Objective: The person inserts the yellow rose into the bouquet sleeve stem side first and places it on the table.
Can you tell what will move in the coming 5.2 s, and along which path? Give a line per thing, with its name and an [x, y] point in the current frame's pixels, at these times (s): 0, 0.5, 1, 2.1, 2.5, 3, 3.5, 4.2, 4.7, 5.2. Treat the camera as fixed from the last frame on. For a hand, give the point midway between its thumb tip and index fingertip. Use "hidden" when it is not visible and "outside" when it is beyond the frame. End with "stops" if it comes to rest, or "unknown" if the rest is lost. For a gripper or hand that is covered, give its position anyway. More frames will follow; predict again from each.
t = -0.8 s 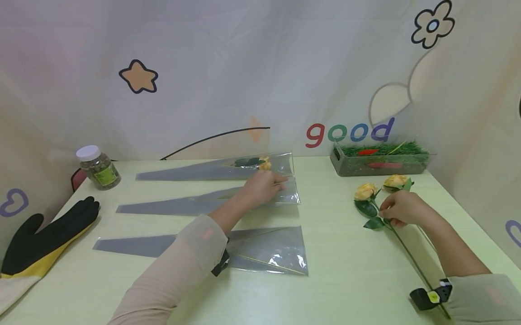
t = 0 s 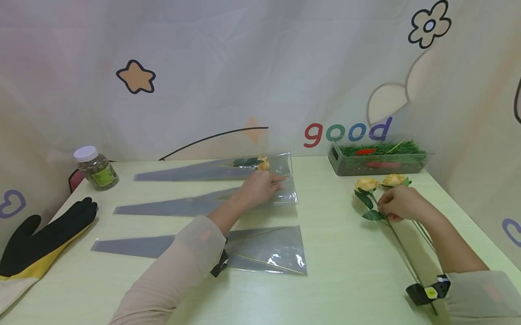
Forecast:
yellow rose: [388, 222] [382, 212] [377, 201] [371, 174] [369, 169] [363, 168] [352, 169] [337, 170] [325, 170] [323, 171]
right hand: [373, 208] [368, 193] [375, 178] [387, 159] [387, 159] [382, 159] [370, 161] [356, 161] [345, 161] [342, 162]

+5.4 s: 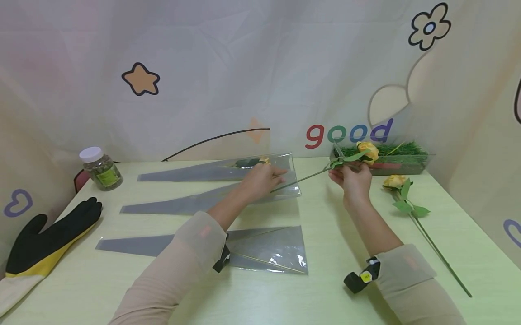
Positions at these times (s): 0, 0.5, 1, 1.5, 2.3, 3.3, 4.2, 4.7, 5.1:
yellow rose: [320, 172] [312, 173] [305, 175] [300, 177] [292, 178] [291, 176] [289, 178] [286, 178] [284, 178]
right hand: [340, 162] [333, 164] [327, 164] [322, 167] [312, 169] [311, 166] [324, 160] [328, 157] [329, 156]

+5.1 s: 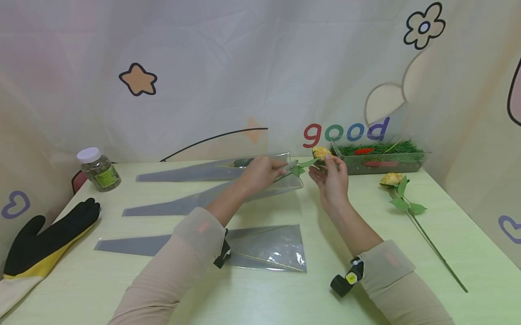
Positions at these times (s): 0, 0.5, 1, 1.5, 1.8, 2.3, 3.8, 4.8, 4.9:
yellow rose: [282, 177] [277, 179] [274, 181] [272, 183] [271, 184] [269, 184] [264, 186] [258, 188] [258, 188]
right hand: [327, 155] [318, 157] [313, 160] [308, 161] [306, 162] [302, 165] [300, 165] [290, 169] [290, 171]

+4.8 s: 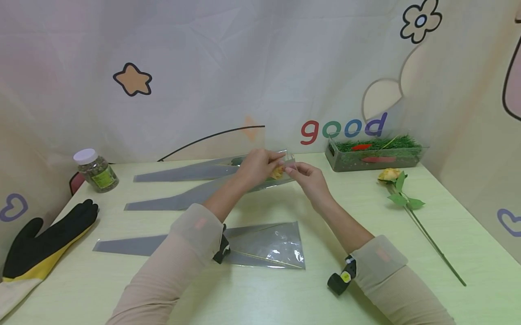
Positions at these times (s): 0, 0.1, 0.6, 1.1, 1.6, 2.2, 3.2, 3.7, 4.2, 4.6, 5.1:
yellow rose: [256, 186] [256, 186] [247, 187] [242, 187] [241, 184] [241, 186] stops
gray and clear bouquet sleeve: [230, 244] [230, 244] [230, 244] [230, 244] [230, 244] [230, 244] [230, 244] [230, 244] [230, 244] [207, 241] [207, 243]
left hand: [287, 159] [287, 159] [277, 160] [253, 174] [252, 175] [253, 178] [250, 176] [231, 199] [213, 229] [210, 236] [209, 236]
right hand: [287, 167] [287, 169] [286, 171] [287, 171] [286, 173] [286, 179] [297, 175] [299, 196] [292, 232] [293, 235] [294, 239]

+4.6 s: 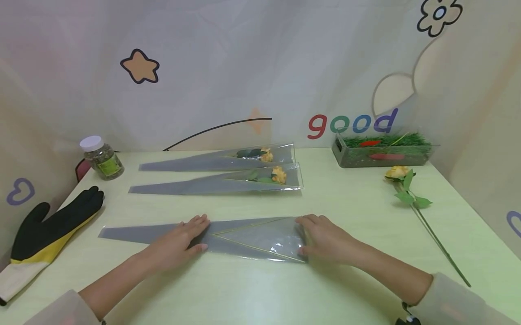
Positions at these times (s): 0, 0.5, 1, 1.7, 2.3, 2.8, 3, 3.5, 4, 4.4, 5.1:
gray and clear bouquet sleeve: [219, 237] [219, 236] [223, 232] [224, 232] [225, 232] [225, 231] [226, 232] [225, 229] stops
right hand: [298, 230] [298, 234] [297, 225] [304, 208] [305, 206] [304, 210] [305, 212] [308, 212] [311, 212] stops

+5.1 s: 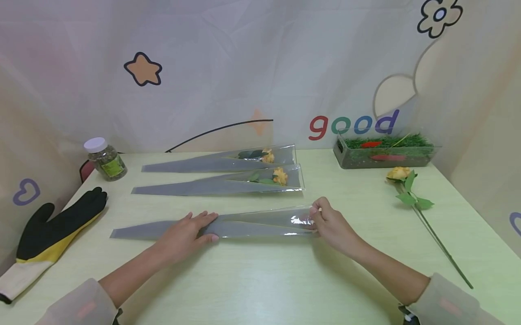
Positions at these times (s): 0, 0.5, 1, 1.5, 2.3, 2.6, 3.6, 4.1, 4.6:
yellow rose: [421, 213] [421, 213] [421, 213] [421, 213] [421, 213] [421, 213] hidden hidden [409, 204]
left hand: [223, 221] [247, 214] [283, 209] stops
right hand: [312, 209] [309, 210] [305, 210] [305, 211] [327, 194] [361, 180] unknown

